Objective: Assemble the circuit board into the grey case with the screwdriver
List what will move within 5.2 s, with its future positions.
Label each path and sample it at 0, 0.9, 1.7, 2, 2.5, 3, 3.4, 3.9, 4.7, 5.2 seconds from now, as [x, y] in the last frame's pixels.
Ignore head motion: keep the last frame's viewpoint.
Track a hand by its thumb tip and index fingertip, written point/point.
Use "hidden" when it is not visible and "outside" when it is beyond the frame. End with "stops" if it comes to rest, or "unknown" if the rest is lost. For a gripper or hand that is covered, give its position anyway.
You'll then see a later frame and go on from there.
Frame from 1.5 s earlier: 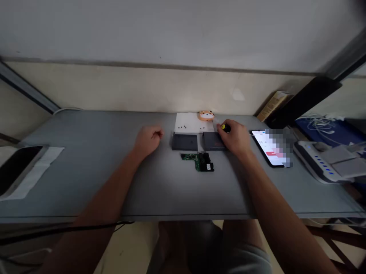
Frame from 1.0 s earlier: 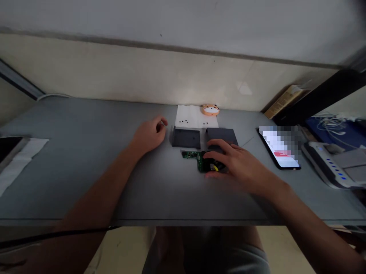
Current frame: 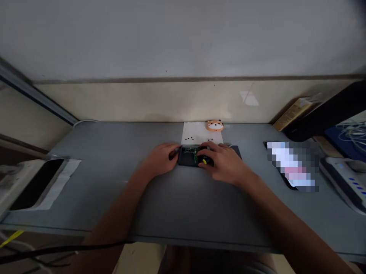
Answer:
black and yellow screwdriver: [208, 161] [209, 165] [254, 138] [244, 138] [231, 141] [235, 138] [238, 138] [236, 142] [231, 145] [229, 146]
green circuit board: [196, 154] [196, 157] [199, 155] [203, 157] [203, 161] [202, 160] stops
grey case base: [190, 157] [192, 160] [195, 157] [197, 160] [198, 164] [197, 162] stops
small black screw: [209, 140] [209, 140] [209, 140] [209, 140] [209, 140] [201, 141] [209, 146] [208, 155] [200, 158] [201, 160]
left hand: [177, 155]/[183, 151] [179, 155]/[183, 153] [172, 146]/[169, 156] [202, 168]/[203, 151] [205, 166]/[209, 150] [202, 165]/[207, 151] [205, 167]/[201, 160] [202, 161]/[203, 151] [201, 157]/[199, 160] [201, 158]/[198, 161]
right hand: [201, 162]/[196, 156] [201, 165]/[198, 159] [254, 135]/[243, 140] [244, 132]/[240, 138] [227, 138]/[226, 141] [251, 125]/[238, 136] [253, 121]/[241, 136] [247, 121]/[237, 139] [243, 121]/[234, 142] [235, 129]/[230, 143]

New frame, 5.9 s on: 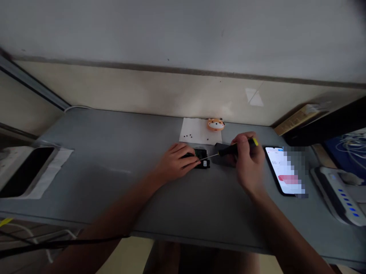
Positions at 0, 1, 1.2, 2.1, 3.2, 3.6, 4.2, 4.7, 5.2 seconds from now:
black and yellow screwdriver: [230, 150] [222, 148] [221, 148] [220, 148] [219, 148] [223, 146] [226, 142] [229, 148] [232, 147]
left hand: [199, 161]/[197, 163] [199, 167]/[200, 145] [198, 166]/[201, 145] [197, 165]/[201, 147] [199, 165]/[199, 155] [197, 164]/[199, 159] stops
right hand: [238, 135]/[234, 147] [223, 139]/[221, 144] [220, 140]/[219, 146] [217, 140]/[218, 145] [217, 141]/[218, 147] [212, 138]/[220, 148] [237, 128]/[215, 131] [244, 124]/[229, 137] [231, 131]/[228, 140]

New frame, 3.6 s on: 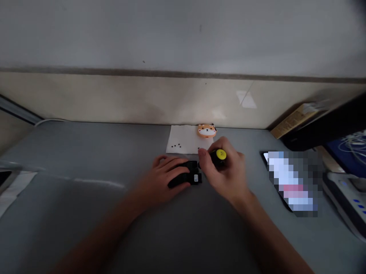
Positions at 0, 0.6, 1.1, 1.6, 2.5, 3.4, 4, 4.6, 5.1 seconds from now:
black and yellow screwdriver: [213, 159] [215, 156] [220, 163] [223, 161] [208, 154] [214, 157] [225, 150] [218, 148] [210, 152]
small black screw: [198, 148] [198, 148] [198, 148] [198, 148] [198, 148] [198, 148] [198, 148] [188, 154] [180, 160]
left hand: [186, 179]/[189, 172] [186, 179]/[190, 172] [187, 179]/[190, 172] [188, 180]/[190, 171] [187, 180]/[190, 172] [188, 180]/[189, 172] [188, 180]/[190, 172] [176, 165]/[182, 159] [174, 162]/[178, 161]
right hand: [199, 150]/[210, 161] [226, 137]/[201, 141] [234, 133]/[219, 147] [217, 143]/[218, 151] [219, 134]/[210, 144] [236, 134]/[211, 138] [237, 129]/[225, 144] [242, 127]/[224, 144] [231, 128]/[216, 146]

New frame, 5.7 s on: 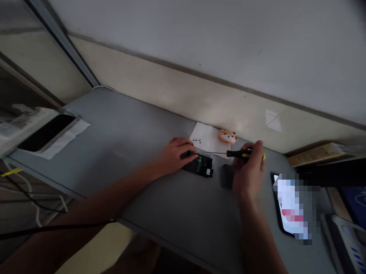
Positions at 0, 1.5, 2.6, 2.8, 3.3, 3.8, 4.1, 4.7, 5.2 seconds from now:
black and yellow screwdriver: [235, 154] [229, 155] [220, 152] [220, 152] [218, 153] [217, 154] [218, 154] [217, 154] [213, 150]
left hand: [197, 153]/[195, 154] [196, 153]/[196, 154] [188, 149]/[190, 154] [188, 151]/[191, 156] [189, 153]/[193, 157] stops
right hand: [262, 139]/[243, 152] [244, 142]/[234, 152] [225, 144]/[223, 148] [225, 144]/[222, 149] [220, 146]/[220, 151] [221, 147]/[220, 151] [221, 147]/[219, 151] [219, 147]/[218, 152] [212, 142]/[211, 145]

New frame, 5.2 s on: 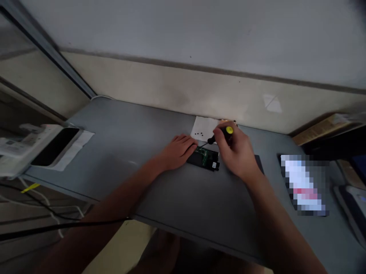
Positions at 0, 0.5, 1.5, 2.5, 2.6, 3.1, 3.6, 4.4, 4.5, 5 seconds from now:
black and yellow screwdriver: [215, 138] [212, 133] [207, 134] [208, 129] [206, 130] [212, 128] [210, 129] [211, 129] [213, 131] [228, 116]
right hand: [213, 129]/[213, 134] [211, 124]/[209, 126] [213, 115]/[200, 124] [222, 103]/[205, 117] [216, 109]/[208, 117] [226, 99]/[212, 118] [223, 103]/[210, 118] [216, 111]/[213, 123] [213, 112]/[218, 124] [261, 88]/[228, 101]

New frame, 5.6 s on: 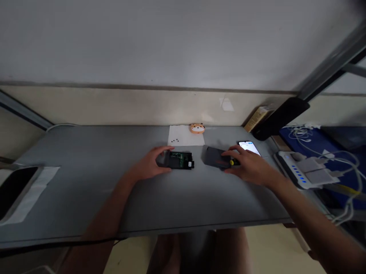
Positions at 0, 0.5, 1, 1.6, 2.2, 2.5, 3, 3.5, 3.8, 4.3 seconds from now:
black and yellow screwdriver: [234, 162] [225, 159] [209, 169] [209, 140] [197, 139] [209, 137] [212, 137] [208, 139] stops
grey case base: [178, 160] [179, 163] [174, 165] [168, 171] [167, 172] [172, 167] [193, 152] stops
grey case cover: [218, 158] [205, 162] [190, 165] [186, 167] [184, 167] [190, 161] [193, 146] stops
small black screw: [178, 141] [178, 141] [178, 141] [178, 141] [180, 139] [181, 139] [187, 148] [182, 152] stops
left hand: [170, 168]/[176, 149] [171, 170]/[176, 151] [174, 175]/[176, 149] [175, 177]/[177, 162] [176, 178]/[175, 164] [181, 168]/[180, 160] [181, 148]/[182, 153] [179, 151]/[179, 145] [182, 152]/[184, 150] [180, 153]/[183, 150]
right hand: [225, 168]/[220, 155] [212, 169]/[208, 160] [198, 176]/[192, 162] [223, 121]/[211, 137] [202, 130]/[200, 140] [218, 124]/[212, 135] [221, 121]/[216, 135] [216, 123]/[210, 137] stops

